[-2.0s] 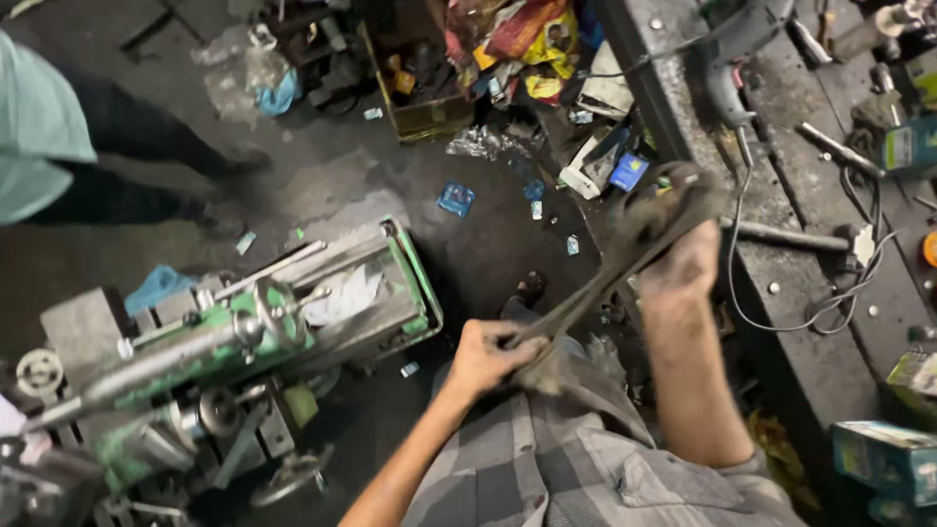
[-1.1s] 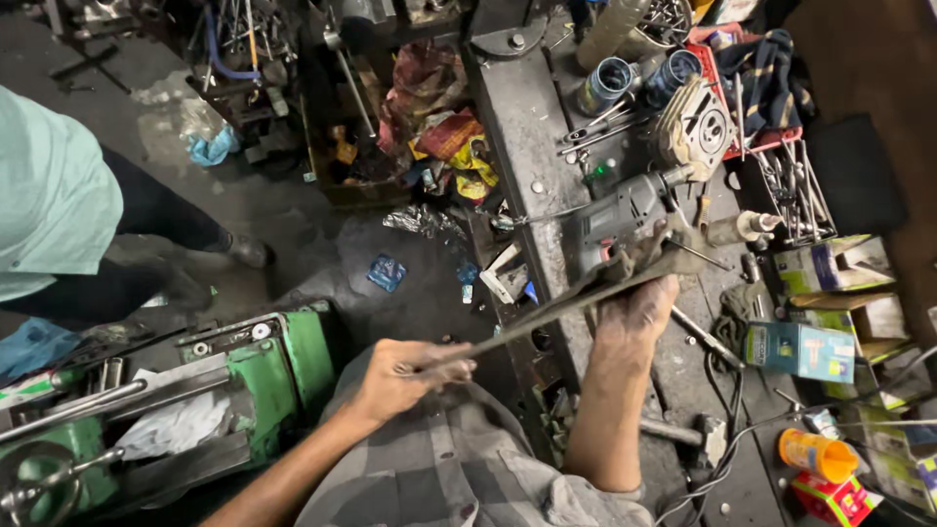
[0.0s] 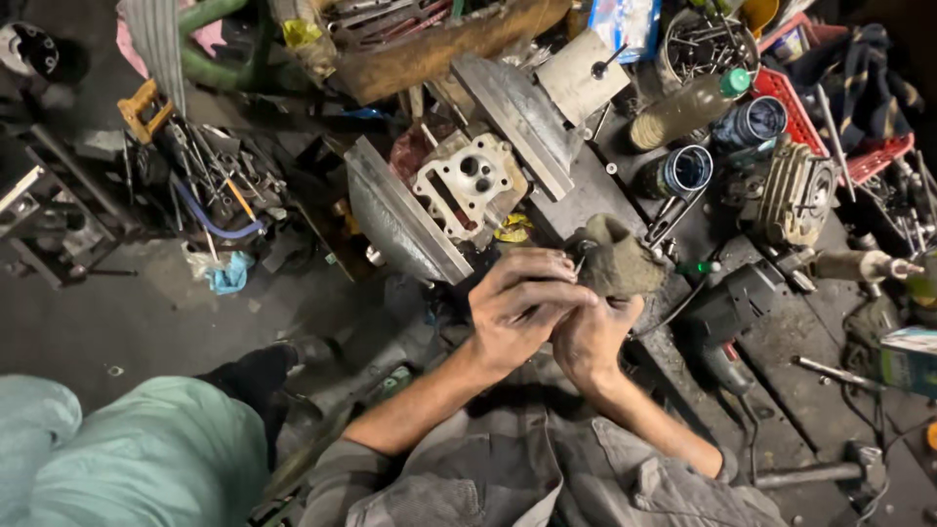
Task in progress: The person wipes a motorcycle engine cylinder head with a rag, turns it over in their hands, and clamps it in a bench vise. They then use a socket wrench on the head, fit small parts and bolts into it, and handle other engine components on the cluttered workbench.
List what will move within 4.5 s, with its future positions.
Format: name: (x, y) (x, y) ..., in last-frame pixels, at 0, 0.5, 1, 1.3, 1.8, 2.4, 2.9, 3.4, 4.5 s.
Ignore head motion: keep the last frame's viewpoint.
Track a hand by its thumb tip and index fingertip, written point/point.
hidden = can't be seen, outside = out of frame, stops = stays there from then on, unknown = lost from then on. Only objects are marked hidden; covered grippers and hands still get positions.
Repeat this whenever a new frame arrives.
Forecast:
olive-grey rag: (618, 261) (627, 231) (677, 227) (672, 233) (692, 254) (634, 297) (576, 300) (482, 176) (501, 174)
dark engine valve: (577, 268) (665, 292) (696, 237) (718, 247) (614, 124) (569, 82) stops
left hand: (573, 294)/(574, 284) (639, 356)/(660, 344) (688, 282)/(690, 276) (694, 288)/(720, 288) (612, 135)/(654, 126) (616, 138)/(631, 85) (528, 289)/(521, 283) (549, 314)/(551, 300) (468, 319)/(474, 308)
right hand: (580, 278)/(582, 270) (650, 229)/(620, 217) (658, 271)/(660, 248) (662, 281)/(668, 267) (729, 261)/(700, 234) (662, 324)/(638, 302) (646, 315)/(642, 305) (525, 222)/(489, 183) (551, 193)/(493, 183)

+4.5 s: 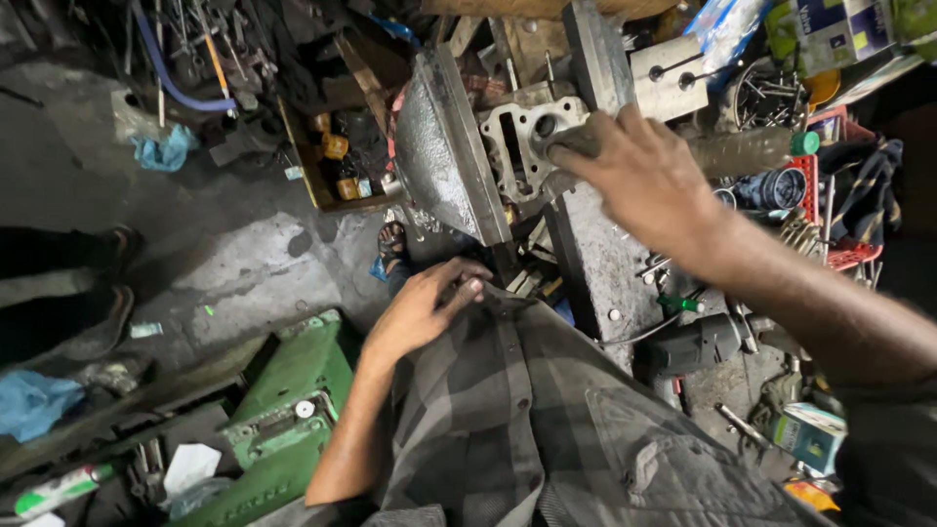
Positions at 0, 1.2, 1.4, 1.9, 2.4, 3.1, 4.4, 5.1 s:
olive-grey rag: (571, 146) (523, 309) (623, 334) (581, 198) (590, 210) (573, 241) (677, 242) (677, 242)
aluminium cylinder head with studs: (533, 146) (533, 146) (533, 146) (533, 146) (533, 146) (533, 146) (500, 104) (544, 234)
steel vise handle bar: (392, 187) (392, 187) (392, 187) (392, 187) (392, 187) (392, 187) (383, 194) (375, 194)
grey sliding vise jaw: (447, 146) (447, 146) (447, 146) (447, 146) (447, 146) (447, 146) (447, 146) (448, 237)
left hand: (481, 284)/(485, 275) (503, 317)/(497, 299) (518, 335)/(520, 313) (506, 311)/(515, 301) (492, 309)/(493, 311) (485, 320)/(488, 314) (447, 272)/(426, 252) (356, 93)/(368, 87)
right hand: (615, 184)/(558, 153) (594, 329)/(589, 310) (613, 310)/(606, 289) (593, 217)/(582, 193) (589, 210)/(586, 208) (577, 259)/(558, 214) (528, 165)/(496, 160) (558, 271)/(553, 258)

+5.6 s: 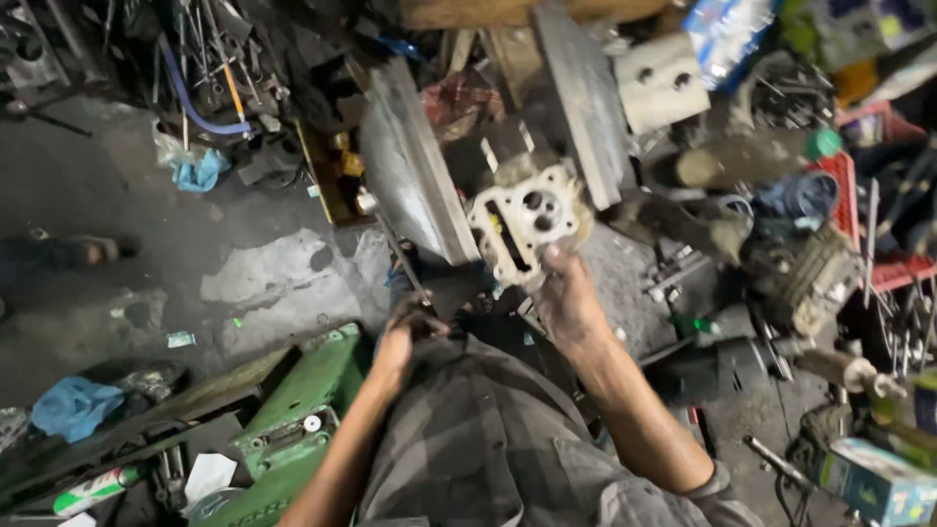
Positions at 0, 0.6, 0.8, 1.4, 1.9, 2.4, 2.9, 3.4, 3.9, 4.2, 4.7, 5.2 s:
aluminium cylinder head with studs: (530, 220) (577, 478) (555, 447) (549, 466) (525, 427) (551, 453) (618, 475) (617, 463) (549, 390) (544, 310) (544, 237) (532, 214)
steel vise handle bar: (395, 249) (422, 269) stops
grey sliding vise jaw: (413, 164) (438, 233) stops
left hand: (416, 301)/(432, 294) outside/(605, 400) (525, 416)/(555, 360) (530, 458)/(550, 367) (448, 484)/(482, 389) outside/(585, 383) outside/(637, 463) outside/(588, 461) (522, 467)/(510, 405) (535, 393)/(530, 330) (470, 336)/(468, 310) (393, 301)/(382, 287)
right hand: (551, 246)/(539, 225) (611, 420)/(547, 398) (612, 417)/(552, 391) (593, 398)/(538, 393) (578, 360)/(532, 367) (536, 341)/(507, 343) (612, 398)/(540, 369) (622, 402)/(561, 367) (632, 393)/(572, 375) (552, 355)/(532, 324) (548, 276)/(557, 241) (537, 255)/(544, 224)

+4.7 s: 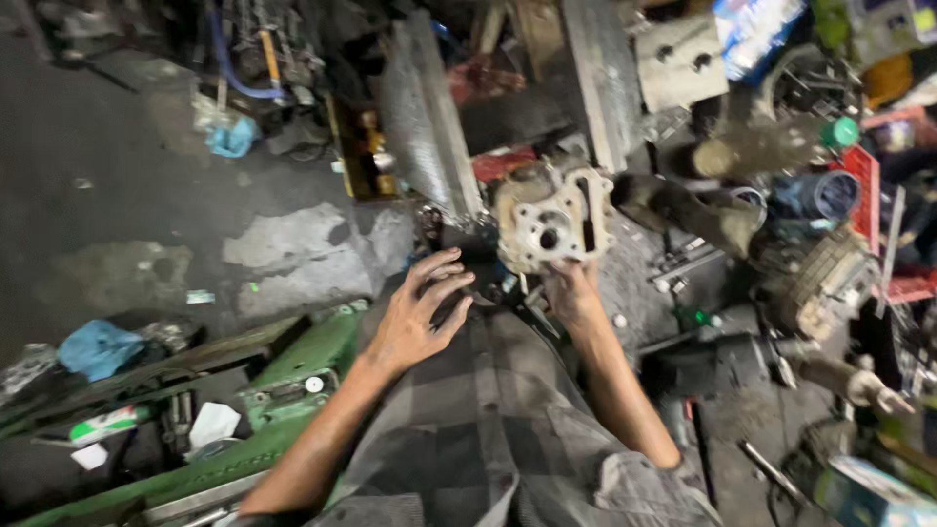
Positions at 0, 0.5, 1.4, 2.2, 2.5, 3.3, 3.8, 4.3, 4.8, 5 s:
olive-grey rag: (695, 212) (695, 212) (695, 212) (695, 212) (695, 212) (695, 212) (695, 212) (695, 212) (595, 261) (630, 272)
aluminium cylinder head with studs: (553, 217) (539, 193) (531, 148) (526, 124) (523, 120) (527, 185) (512, 186) (510, 140) stops
steel vise handle bar: (387, 167) (387, 167) (403, 201) (389, 191) (412, 215) hidden hidden hidden hidden hidden
grey sliding vise jaw: (425, 120) (425, 120) (437, 129) (433, 127) (442, 144) (423, 216) (420, 133) stops
left hand: (470, 302)/(469, 274) (398, 259)/(389, 243) (434, 238)/(427, 226) (420, 245)/(422, 282) (423, 233)/(432, 239) (390, 37)/(425, 39) (432, 283)/(447, 292) (463, 313)/(457, 303) (587, 236)/(598, 251) (596, 257)/(610, 256)
right hand: (554, 257)/(567, 224) (545, 233)/(556, 206) (539, 198)/(545, 184) (530, 179)/(558, 162) (528, 180)/(555, 156) (534, 261)/(550, 243) (517, 268)/(534, 241) (515, 215)/(549, 187) (587, 325)/(601, 278) (624, 318)/(662, 284)

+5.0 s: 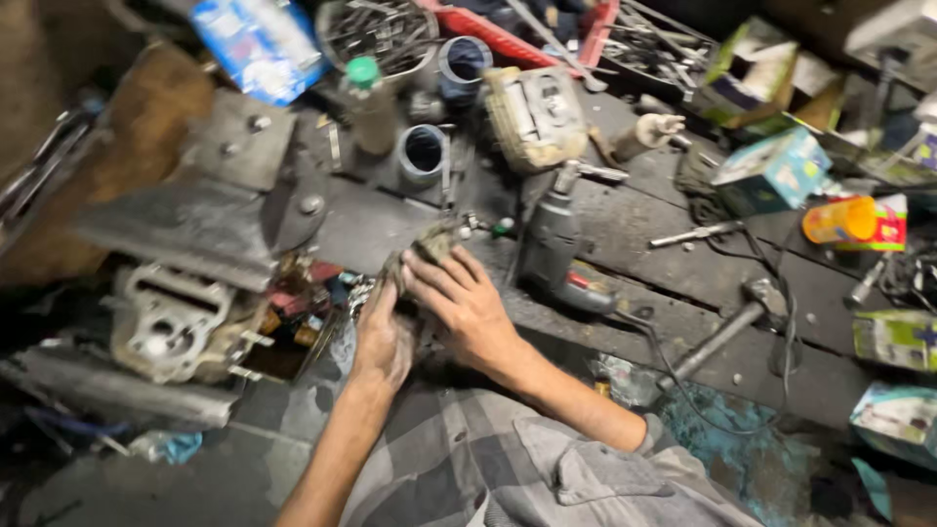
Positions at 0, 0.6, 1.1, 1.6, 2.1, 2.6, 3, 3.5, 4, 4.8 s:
olive-grey rag: (420, 261) (375, 232) (375, 232) (375, 232) (375, 232) (375, 232) (375, 232) (375, 232) (375, 232) (373, 195)
steel socket wrench shaft: hidden hidden hidden hidden (648, 109) (463, 328) (433, 399) (416, 462) (417, 501) hidden
thin steel rod: hidden hidden hidden hidden (627, 163) (518, 283) (451, 365) (426, 461) (385, 515) outside
left hand: (388, 282)/(403, 262) (379, 251)/(329, 226) (366, 300)/(334, 283) (379, 285)/(363, 276) (493, 281)/(502, 265) (402, 280)/(446, 267) (358, 363)/(404, 328) (347, 452)/(385, 401) (401, 514)/(424, 458) outside/(354, 518)
right hand: (428, 313)/(408, 275) (673, 86)/(672, 75) (641, 68)/(645, 66) (673, 25)/(682, 34) (655, 96)/(645, 81) (536, 299)/(524, 286) (488, 365)/(475, 353) (453, 469)/(450, 447) outside/(403, 518) (373, 161)/(369, 147)

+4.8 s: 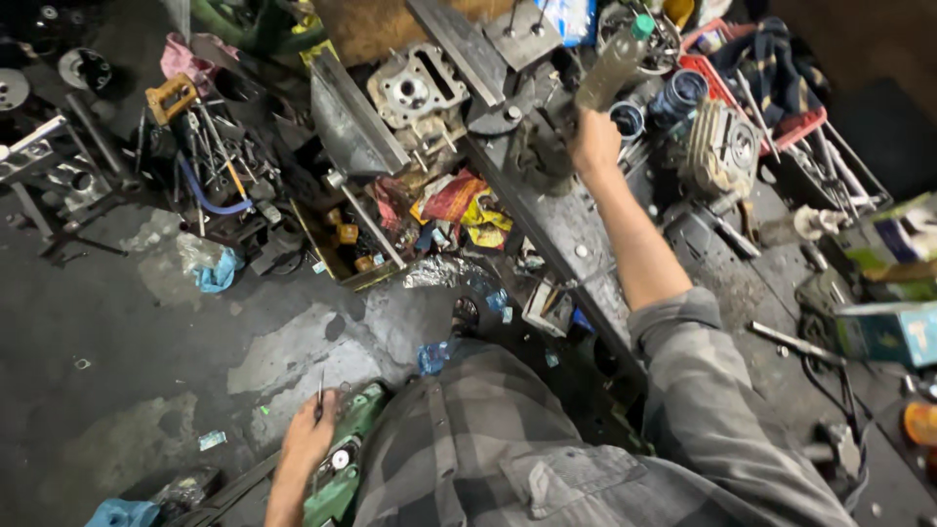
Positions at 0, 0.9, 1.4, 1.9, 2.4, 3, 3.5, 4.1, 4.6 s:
olive-grey rag: (549, 154) (472, 236) (459, 327) (469, 378) (484, 320) (483, 320) (476, 382) (502, 435) (493, 399)
steel socket wrench shaft: hidden (412, 346) (422, 354) (434, 369) (460, 327) (456, 320) (455, 366) (453, 392) (454, 356)
thin steel rod: (319, 400) (386, 367) (395, 337) (400, 348) (436, 359) (427, 324) (418, 371) (481, 456) (419, 357)
left hand: (335, 390)/(339, 395) (404, 360)/(399, 347) (406, 367)/(432, 347) (411, 378)/(438, 360) (451, 328)/(445, 307) (448, 319)/(442, 303) (455, 350)/(458, 333) (441, 376)/(458, 354) (440, 343)/(447, 332)
right hand: (570, 129)/(575, 117) (482, 262)/(474, 233) (464, 334)/(445, 316) (452, 357)/(455, 370) (478, 326)/(481, 310) (478, 326)/(479, 325) (461, 391)/(470, 387) (457, 431)/(477, 426) (457, 390)/(477, 398)

